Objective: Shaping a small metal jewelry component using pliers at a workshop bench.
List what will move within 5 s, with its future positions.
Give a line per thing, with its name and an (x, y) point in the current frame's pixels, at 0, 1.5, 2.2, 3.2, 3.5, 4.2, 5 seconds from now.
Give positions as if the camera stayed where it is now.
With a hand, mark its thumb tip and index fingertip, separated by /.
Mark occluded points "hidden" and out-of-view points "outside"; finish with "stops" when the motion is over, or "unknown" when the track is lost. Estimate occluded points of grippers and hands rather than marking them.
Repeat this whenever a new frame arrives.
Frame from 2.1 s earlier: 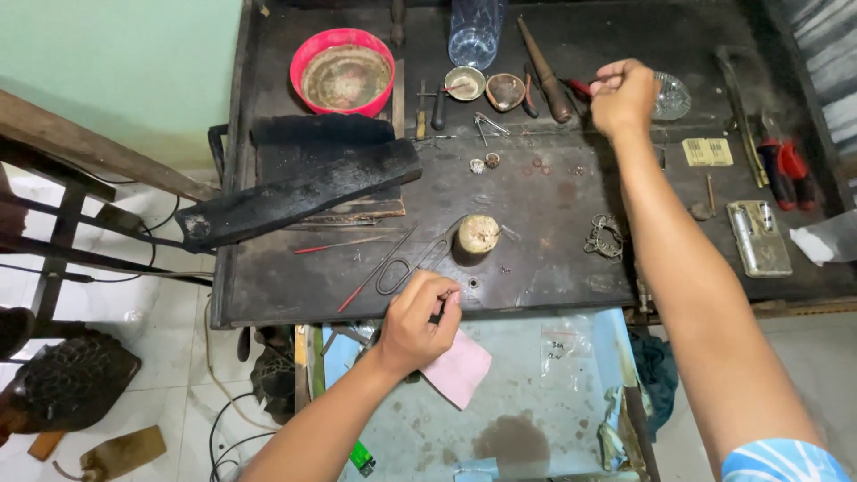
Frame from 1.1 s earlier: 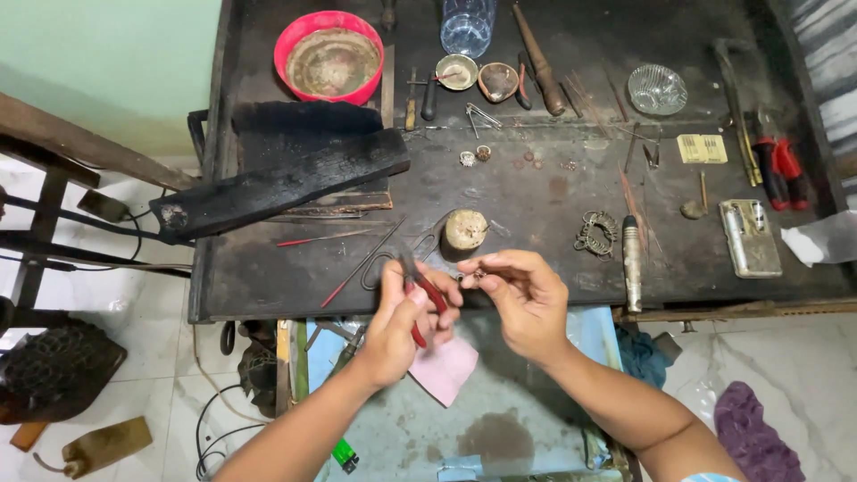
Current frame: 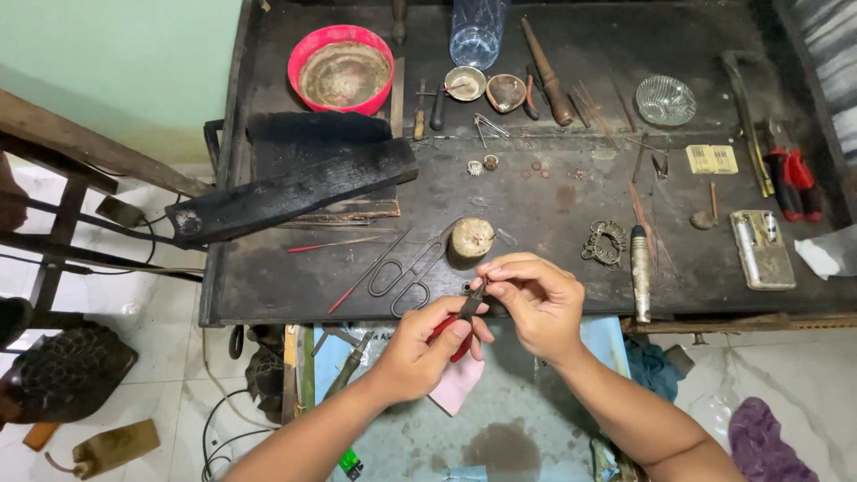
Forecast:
left hand: (467, 324)/(485, 313) (465, 329)/(470, 343) (462, 324)/(464, 341) (463, 318)/(471, 347) (464, 321)/(466, 355) (465, 319)/(471, 350) (464, 322)/(473, 348)

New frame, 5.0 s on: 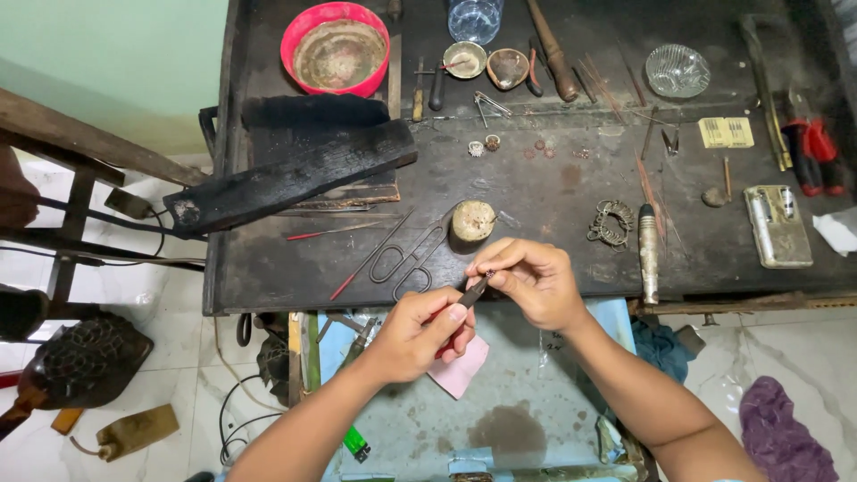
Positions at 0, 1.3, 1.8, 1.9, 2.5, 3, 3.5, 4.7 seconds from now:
red-handled needle-nose pliers: (466, 301) (466, 313) (464, 303) (465, 308) (466, 315) (462, 321) (463, 324) (461, 302)
small metal jewelry component: (489, 274) (482, 280) (485, 281) (490, 286) (492, 291) (494, 294) (491, 300) (486, 275)
left hand: (465, 308)/(474, 333) (458, 312)/(471, 336) (459, 311)/(470, 332) (462, 315)/(471, 339) (458, 316)/(466, 343) (454, 317)/(458, 347) (456, 322)/(466, 350) (456, 305)/(477, 317)
right hand: (487, 277)/(481, 273) (480, 286)/(485, 277) (487, 293)/(483, 266) (497, 286)/(485, 280) (499, 284)/(490, 289) (502, 286)/(492, 294) (497, 291)/(490, 298) (490, 276)/(487, 269)

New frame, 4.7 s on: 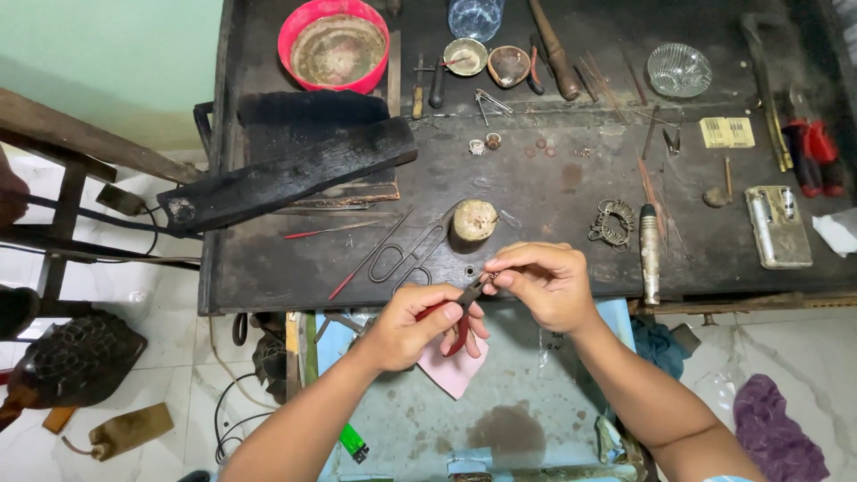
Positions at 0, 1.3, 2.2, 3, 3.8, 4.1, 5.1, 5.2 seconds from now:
left hand: (458, 307)/(480, 320) (460, 306)/(474, 320) (465, 306)/(471, 335) (463, 305)/(481, 326) (465, 309)/(475, 334) (465, 307)/(475, 332) (465, 307)/(482, 328) (468, 307)/(485, 328)

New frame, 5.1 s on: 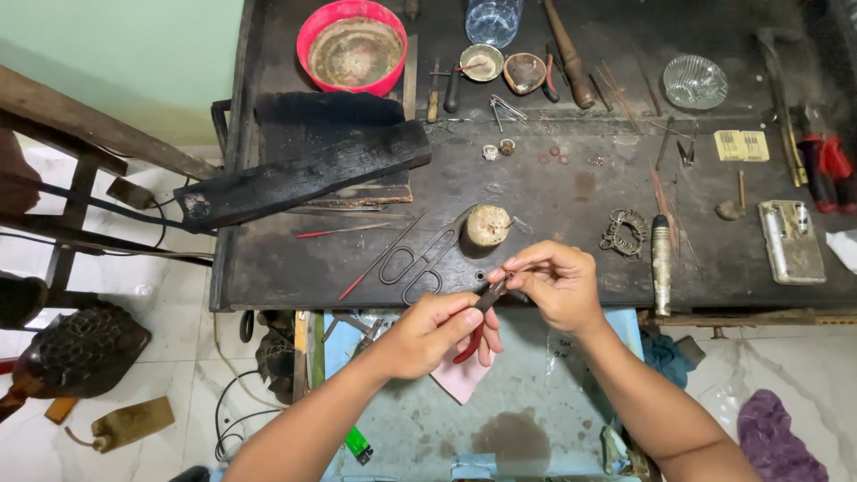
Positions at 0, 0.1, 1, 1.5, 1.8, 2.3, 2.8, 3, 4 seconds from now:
red-handled needle-nose pliers: (481, 308) (480, 307) (481, 306) (470, 302) (477, 307) (479, 306) (480, 306) (478, 304) (476, 341)
small metal jewelry component: (508, 276) (507, 276) (504, 283) (494, 278) (504, 279) (504, 280) (503, 280) (504, 277) (526, 248)
left hand: (479, 313)/(495, 335) (481, 313)/(498, 335) (480, 314)/(481, 347) (468, 309)/(476, 338) (476, 312)/(485, 337) (479, 312)/(490, 341) (479, 312)/(488, 343) (475, 310)/(482, 340) (483, 341)/(487, 368)
right hand: (507, 278)/(508, 266) (505, 278)/(505, 266) (506, 281)/(501, 275) (501, 284)/(497, 278) (506, 279)/(504, 269) (501, 280)/(501, 269) (502, 281)/(501, 270) (503, 282)/(501, 268) (534, 249)/(528, 234)

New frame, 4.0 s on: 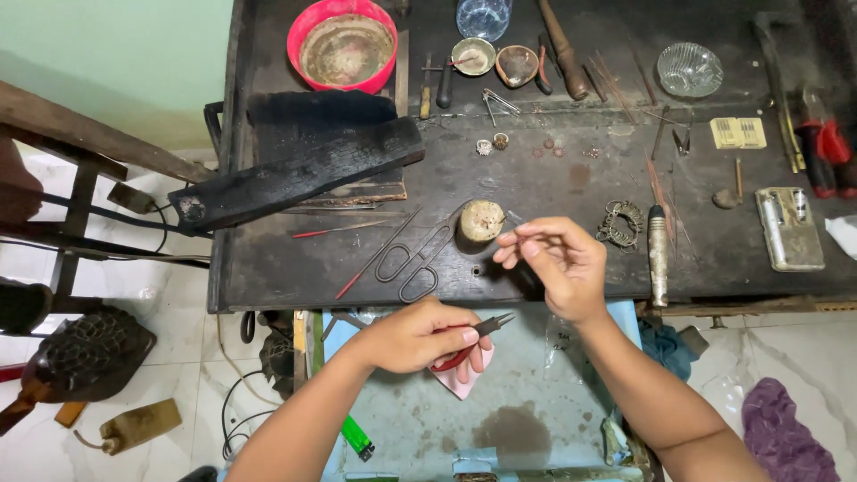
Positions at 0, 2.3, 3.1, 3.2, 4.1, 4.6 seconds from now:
red-handled needle-nose pliers: (470, 336) (376, 241) stops
left hand: (478, 335)/(482, 362) outside (352, 28)/(339, 34) (342, 38)/(330, 42) unknown
right hand: (527, 242)/(521, 227) (508, 256)/(504, 246) (505, 255)/(501, 244) (503, 256)/(500, 245) (505, 255)/(502, 245) (500, 252)/(497, 251)

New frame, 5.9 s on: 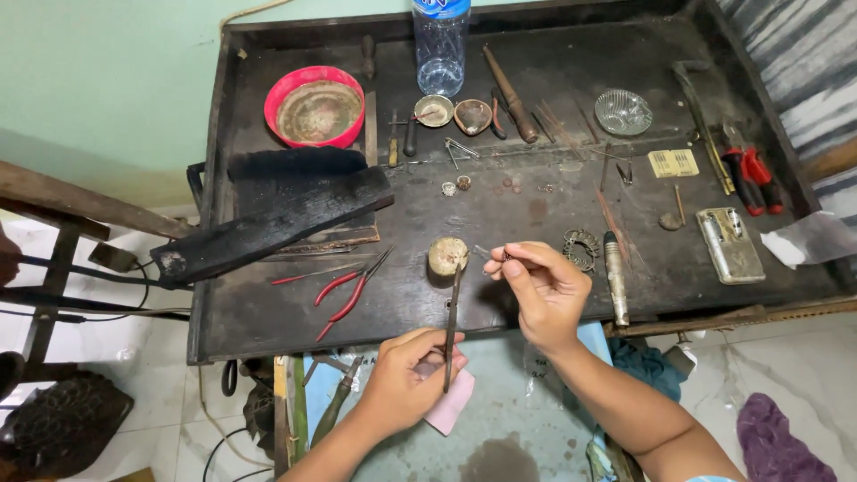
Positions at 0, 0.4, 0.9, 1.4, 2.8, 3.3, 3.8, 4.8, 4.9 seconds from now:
dark metal scissors with loop handles: (451, 328) (462, 317) (459, 318) (457, 315) (464, 315) stops
left hand: (460, 358)/(465, 342) (458, 359)/(456, 358) (454, 358)/(451, 357) (450, 354)/(446, 363) (457, 359)/(459, 359) (455, 360)/(449, 363) (457, 359)/(460, 352) stops

